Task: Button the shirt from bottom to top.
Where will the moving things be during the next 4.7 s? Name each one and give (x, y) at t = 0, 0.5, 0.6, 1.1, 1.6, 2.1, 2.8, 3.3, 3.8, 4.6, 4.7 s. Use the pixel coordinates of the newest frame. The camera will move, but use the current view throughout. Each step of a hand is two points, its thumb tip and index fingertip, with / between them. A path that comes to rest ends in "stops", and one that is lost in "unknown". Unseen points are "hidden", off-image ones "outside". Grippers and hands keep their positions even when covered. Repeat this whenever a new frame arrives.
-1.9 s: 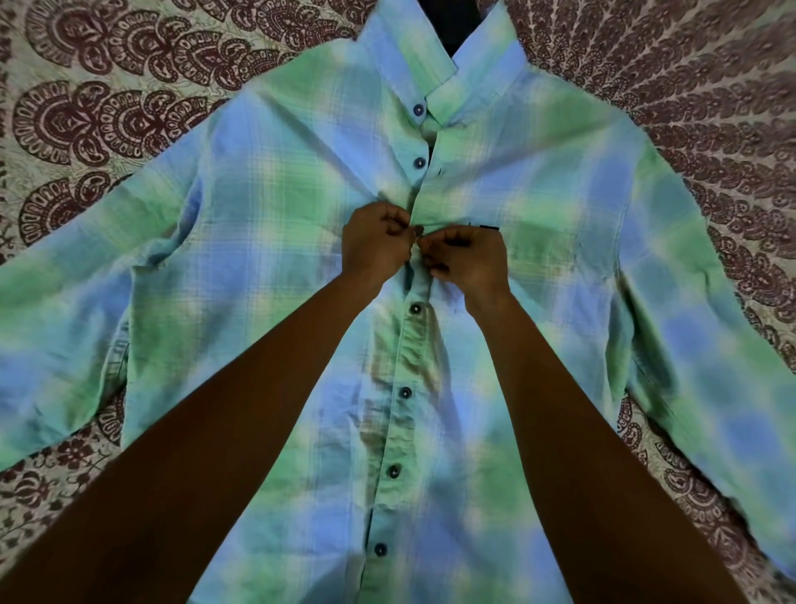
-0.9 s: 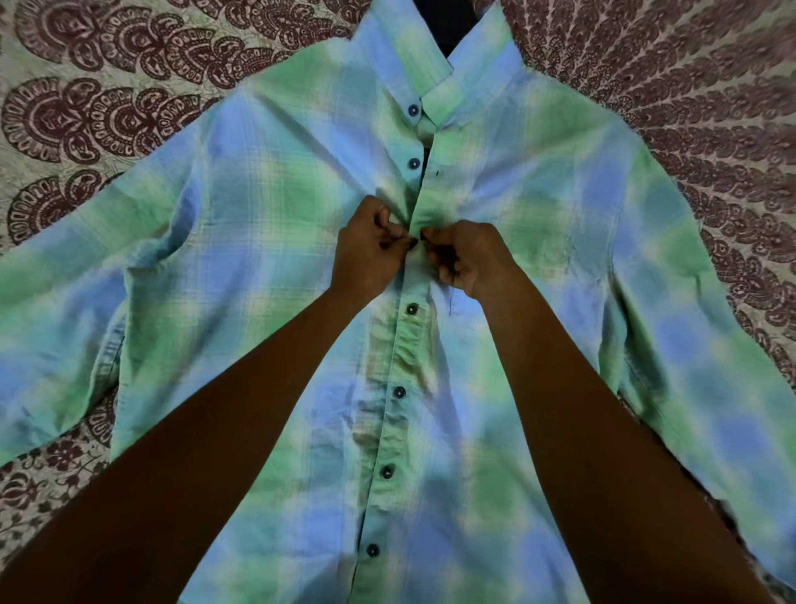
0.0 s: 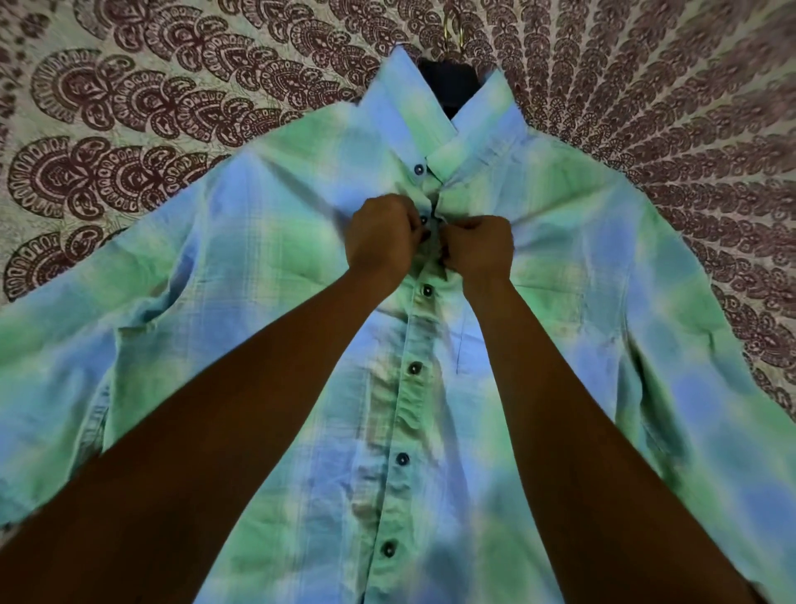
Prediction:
left hand: (423, 226)/(417, 222) (416, 214)/(417, 214) (411, 213)/(411, 212) (420, 219)/(425, 208) (418, 220)/(423, 208) (411, 227)/(417, 215) (423, 212)/(418, 214) (414, 216)/(408, 206) (427, 225)/(413, 213) (423, 218)/(423, 217) (411, 177)/(411, 181)
right hand: (444, 236)/(438, 243) (450, 245)/(442, 229) (445, 240)/(444, 233) (440, 220)/(434, 221) (441, 226)/(431, 221) (426, 225)/(433, 221) (428, 223)/(437, 224) (429, 223)/(438, 231) (428, 218)/(440, 236) (447, 228)/(453, 232) (451, 182)/(458, 185)

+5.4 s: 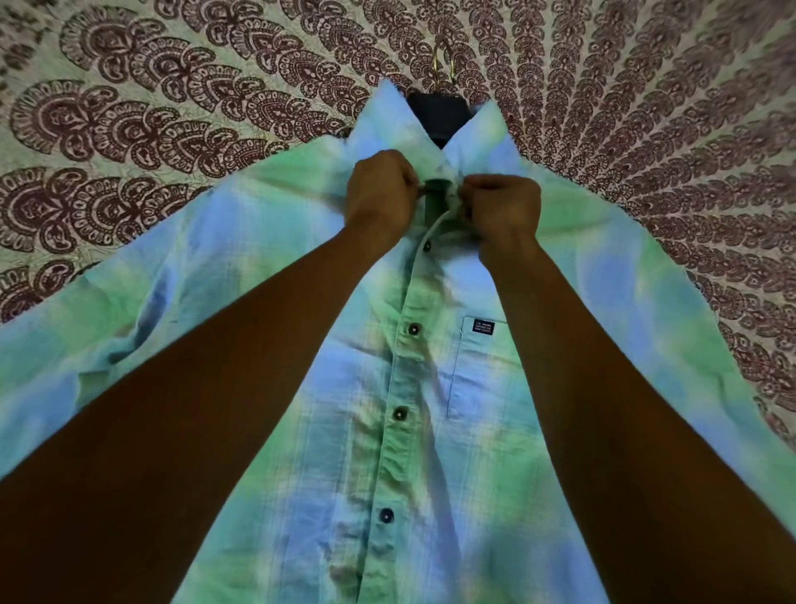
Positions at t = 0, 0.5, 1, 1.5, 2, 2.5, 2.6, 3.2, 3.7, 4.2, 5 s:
black hanger with metal hook: (439, 112) (439, 112) (439, 112) (439, 112) (439, 112) (439, 112) (439, 112) (439, 112) (429, 111) (430, 84) (442, 94)
left hand: (415, 182)/(411, 182) (419, 185)/(424, 179) (423, 181)/(418, 172) (416, 181)/(419, 173) (417, 174)/(426, 166) (343, 111)/(326, 94) (350, 116)/(328, 124) (391, 157)/(355, 90) (393, 298)/(384, 229) (398, 310)/(411, 259) (405, 187)/(407, 186)
right hand: (461, 190)/(460, 185) (441, 198)/(461, 184) (436, 204)/(454, 182) (432, 206)/(447, 184) (444, 196)/(454, 175) (525, 140)/(537, 122) (536, 149)/(546, 150) (475, 191)/(492, 149) (429, 123)/(427, 108) (435, 111)/(447, 82) (417, 195)/(453, 187)

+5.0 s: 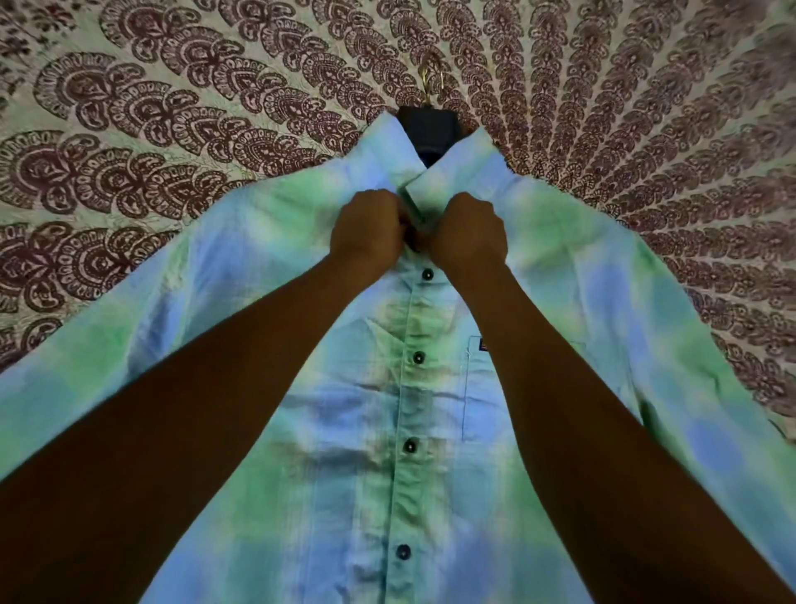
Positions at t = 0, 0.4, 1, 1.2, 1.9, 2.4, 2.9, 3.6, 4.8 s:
left hand: (399, 220)/(400, 218) (402, 221)/(396, 210) (407, 214)/(402, 205) (414, 219)/(411, 212) (429, 213)/(429, 205) (418, 217)/(419, 209) (442, 205)/(422, 218) (433, 206)/(423, 216) (433, 209)/(433, 206)
right hand: (411, 228)/(446, 218) (439, 225)/(449, 229) (424, 229)/(440, 216) (441, 213)/(444, 214) (443, 231)/(452, 222) (443, 230)/(426, 229) (424, 223)/(428, 226) (419, 230)/(431, 219) (433, 236)/(447, 234)

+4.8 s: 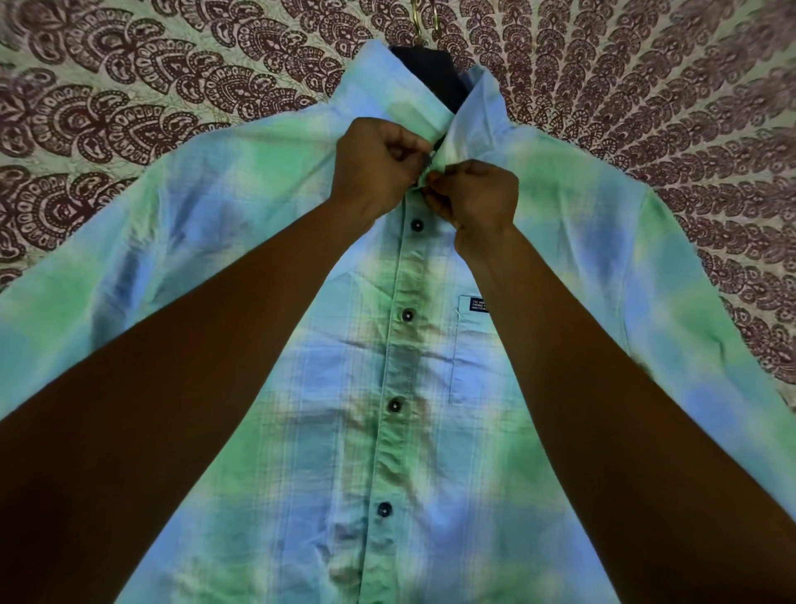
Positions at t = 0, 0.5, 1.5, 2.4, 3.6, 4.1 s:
left hand: (424, 156)/(423, 153) (412, 161)/(416, 151) (437, 156)/(409, 171) (417, 156)/(411, 133) (402, 128)/(387, 111) (398, 202)/(416, 166)
right hand: (424, 187)/(437, 183) (421, 184)/(427, 172) (413, 184)/(426, 181) (436, 173)/(429, 166) (362, 276)/(397, 221) (368, 283)/(411, 225)

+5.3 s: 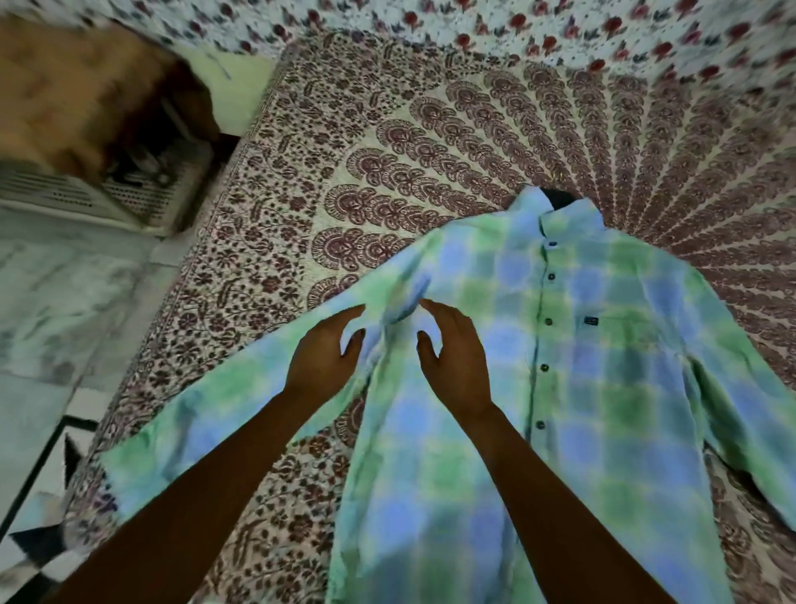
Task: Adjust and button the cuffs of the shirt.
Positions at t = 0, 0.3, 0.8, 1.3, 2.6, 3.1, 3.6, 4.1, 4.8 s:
green and blue plaid shirt: (544, 380) (552, 386) (559, 390) (570, 395) (530, 387) (516, 399) (458, 393) (438, 388) (437, 391)
left hand: (364, 333)/(362, 306) (280, 351)/(273, 324) (289, 272)/(286, 271) (380, 309)/(385, 298) (175, 397)/(182, 386) (152, 422)/(150, 409) (110, 425)/(132, 406) (121, 430)/(128, 424) (126, 420)/(139, 420)
right hand: (424, 330)/(425, 305) (349, 360)/(354, 391) (346, 352)/(337, 371) (385, 361)/(382, 339) (325, 352)/(318, 352) (222, 400)/(231, 403) (147, 456)/(160, 446) (149, 413)/(154, 412) (136, 433)/(144, 422)

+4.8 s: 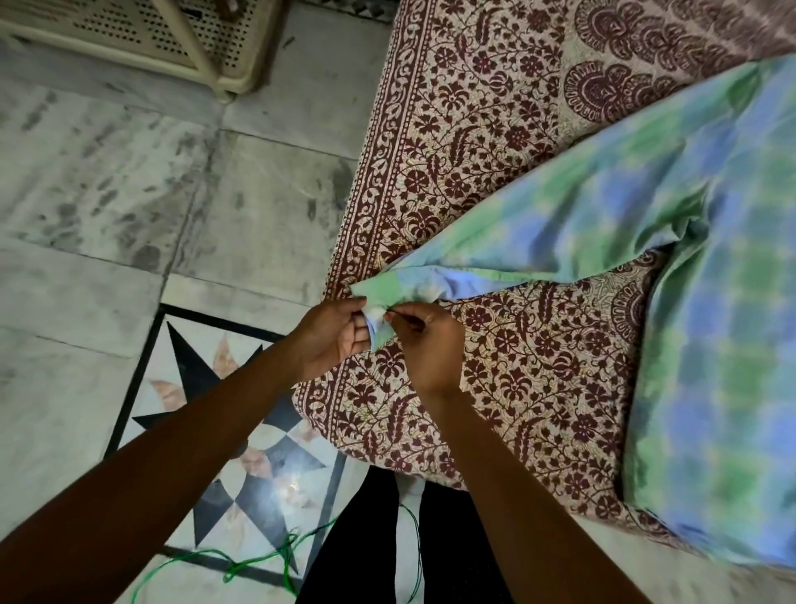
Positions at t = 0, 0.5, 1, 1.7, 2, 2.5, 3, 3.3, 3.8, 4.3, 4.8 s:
left hand: (368, 301)/(388, 302) (363, 299)/(358, 272) (373, 253)/(379, 246) (339, 215)/(359, 201) (369, 279)/(374, 269) (368, 262)/(399, 274) (403, 297)/(411, 273) (411, 300)/(415, 293) (453, 346)/(447, 305) (436, 291)/(447, 287) (456, 328)/(468, 315)
right hand: (388, 317)/(391, 305) (419, 323)/(419, 316) (389, 323)/(395, 320) (427, 323)/(428, 310) (396, 315)/(400, 296) (410, 314)/(426, 302) (426, 337)/(434, 322) (430, 333)/(442, 318) (461, 317)/(458, 310) (445, 296)/(456, 293) (470, 320)/(478, 320)

